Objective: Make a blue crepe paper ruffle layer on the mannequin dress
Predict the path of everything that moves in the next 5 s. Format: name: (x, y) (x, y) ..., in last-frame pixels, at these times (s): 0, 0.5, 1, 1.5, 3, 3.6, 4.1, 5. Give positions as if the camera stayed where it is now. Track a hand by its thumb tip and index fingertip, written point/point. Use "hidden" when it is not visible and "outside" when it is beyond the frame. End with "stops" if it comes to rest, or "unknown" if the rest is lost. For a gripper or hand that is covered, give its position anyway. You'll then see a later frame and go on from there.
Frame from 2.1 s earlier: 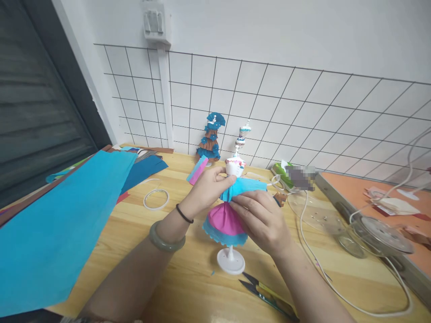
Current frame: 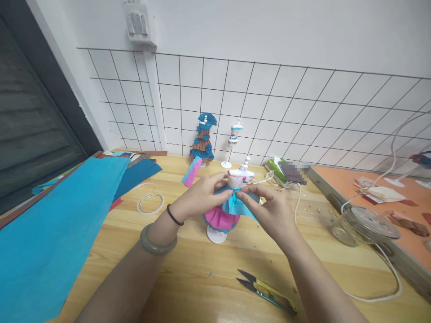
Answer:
small white mannequin with pink and blue dress: (224, 211) (225, 210) (225, 211) (222, 204) (227, 214) (227, 211) (226, 211) (233, 219)
blue crepe paper ruffle strip: (238, 204) (239, 203) (238, 202) (228, 189) (235, 187) (235, 187) (233, 186) (244, 188)
left hand: (233, 192)/(240, 180) (235, 192)/(240, 182) (238, 191)/(240, 180) (228, 176)/(226, 176) (231, 178)/(229, 175) (230, 178)/(228, 176) (229, 177)/(227, 177) (236, 172)/(235, 173)
right hand: (239, 193)/(240, 194) (239, 193)/(240, 197) (238, 191)/(239, 196) (241, 205)/(228, 193) (239, 202)/(233, 201) (238, 205)/(232, 205) (237, 206)/(225, 199) (265, 232)/(247, 225)

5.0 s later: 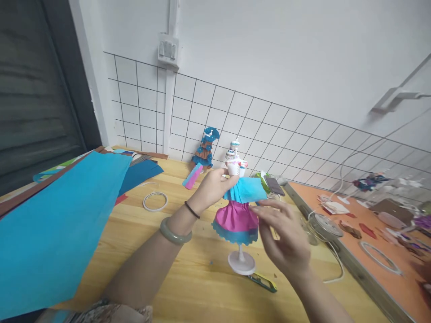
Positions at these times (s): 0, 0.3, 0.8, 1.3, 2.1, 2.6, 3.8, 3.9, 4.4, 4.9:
small white mannequin with pink and blue dress: (236, 214) (247, 233) (244, 238) (242, 227) (210, 201) (214, 200) (214, 193) (214, 193) (214, 192) (205, 192)
blue crepe paper ruffle strip: (245, 190) (264, 213) (265, 223) (259, 221) (221, 194) (224, 196) (217, 187) (217, 187) (223, 190) (203, 173)
left hand: (241, 177)/(239, 179) (262, 198)/(262, 194) (264, 205)/(259, 205) (258, 207)/(256, 202) (223, 185)/(227, 177) (223, 187)/(226, 181) (219, 185)/(224, 175) (219, 185)/(224, 176) (218, 183)/(221, 174) (203, 168)/(203, 170)
right hand: (261, 220)/(252, 211) (260, 213)/(276, 186) (264, 246)/(257, 225) (263, 210)/(261, 204) (224, 186)/(224, 186) (225, 187)/(223, 186) (219, 196)/(211, 192) (219, 196)/(212, 191) (235, 185)/(233, 182) (228, 188)/(226, 184)

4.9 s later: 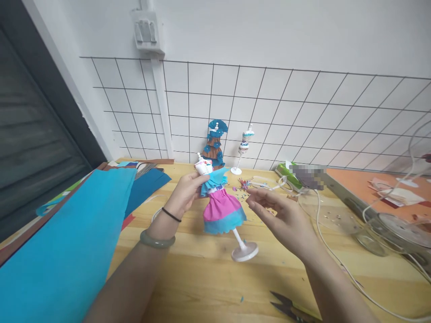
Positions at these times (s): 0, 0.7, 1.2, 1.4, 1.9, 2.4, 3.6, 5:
small white mannequin with pink and blue dress: (220, 205) (221, 205) (230, 212) (233, 220) (234, 222) (237, 227) (236, 225) (236, 219)
yellow and black thread snips: (295, 310) (290, 309) (311, 281) (284, 259) (268, 245) (269, 245) (262, 236) (261, 232)
blue crepe paper ruffle strip: (215, 180) (214, 182) (233, 190) (246, 200) (251, 204) (256, 210) stops
left hand: (214, 175)/(214, 176) (211, 177)/(214, 176) (227, 184)/(226, 176) (238, 194)/(236, 180) (240, 195)/(241, 182) (246, 200)/(248, 182) stops
right hand: (250, 201)/(246, 193) (291, 309)/(285, 287) (314, 282)/(302, 274) (285, 248)/(268, 250) (270, 239)/(260, 251) (270, 237)/(267, 260) (262, 230)/(256, 246) (261, 224)/(249, 241)

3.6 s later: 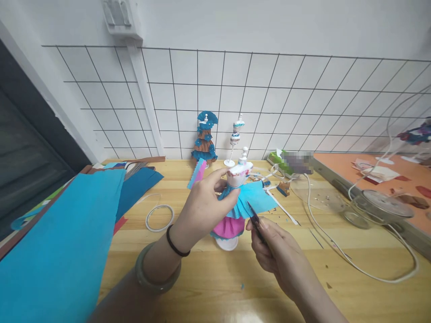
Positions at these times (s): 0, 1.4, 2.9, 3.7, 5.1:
yellow and black thread snips: (257, 223) (256, 220) (257, 226) (289, 226) (282, 218)
blue crepe paper ruffle strip: (249, 199) (249, 200) (247, 202) (240, 196) (247, 208)
left hand: (239, 191)/(239, 170) (239, 190)/(241, 172) (241, 190)/(240, 178) (232, 186)/(232, 171) (239, 203)/(239, 173)
right hand: (257, 218)/(253, 234) (256, 213)/(245, 230) (253, 212)/(256, 238) (273, 226)/(264, 226) (262, 214)/(262, 218)

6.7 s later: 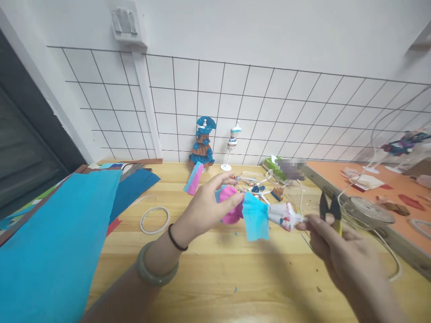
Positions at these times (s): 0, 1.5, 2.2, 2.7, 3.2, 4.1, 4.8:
small white mannequin with pink and blue dress: (246, 209) (240, 218) stops
yellow and black thread snips: hidden (274, 256) (265, 248) (266, 247) (261, 244) stops
blue crepe paper ruffle strip: (255, 217) (244, 231) stops
left hand: (244, 196)/(236, 174) (251, 237)/(237, 216) (250, 235)/(239, 218) stops

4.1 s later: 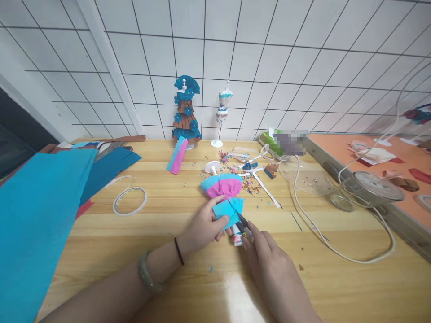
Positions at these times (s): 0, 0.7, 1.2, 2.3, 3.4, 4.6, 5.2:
small white mannequin with pink and blue dress: (225, 196) (225, 196) (225, 196) (227, 198) (227, 197) (261, 184) (236, 189)
yellow and black thread snips: (244, 223) (242, 223) (242, 222) (271, 231) hidden (282, 261) (282, 261)
blue crepe paper ruffle strip: (228, 212) (229, 211) (229, 211) (231, 209) (232, 208) (283, 176) (245, 174)
small blue crepe paper offcut: hidden hidden hidden (193, 193) hidden hidden (187, 206)
left hand: (231, 217)/(226, 198) (231, 217)/(226, 199) (230, 218)/(226, 199) (194, 196)/(189, 175) (204, 206)/(216, 197) (192, 194)/(192, 175) (217, 199)/(216, 191)
right hand: (247, 242)/(246, 225) (249, 243)/(244, 225) (251, 241)/(244, 224) (278, 243)/(273, 227) (252, 234)/(239, 219) (311, 150)/(309, 171) (247, 141)/(265, 160)

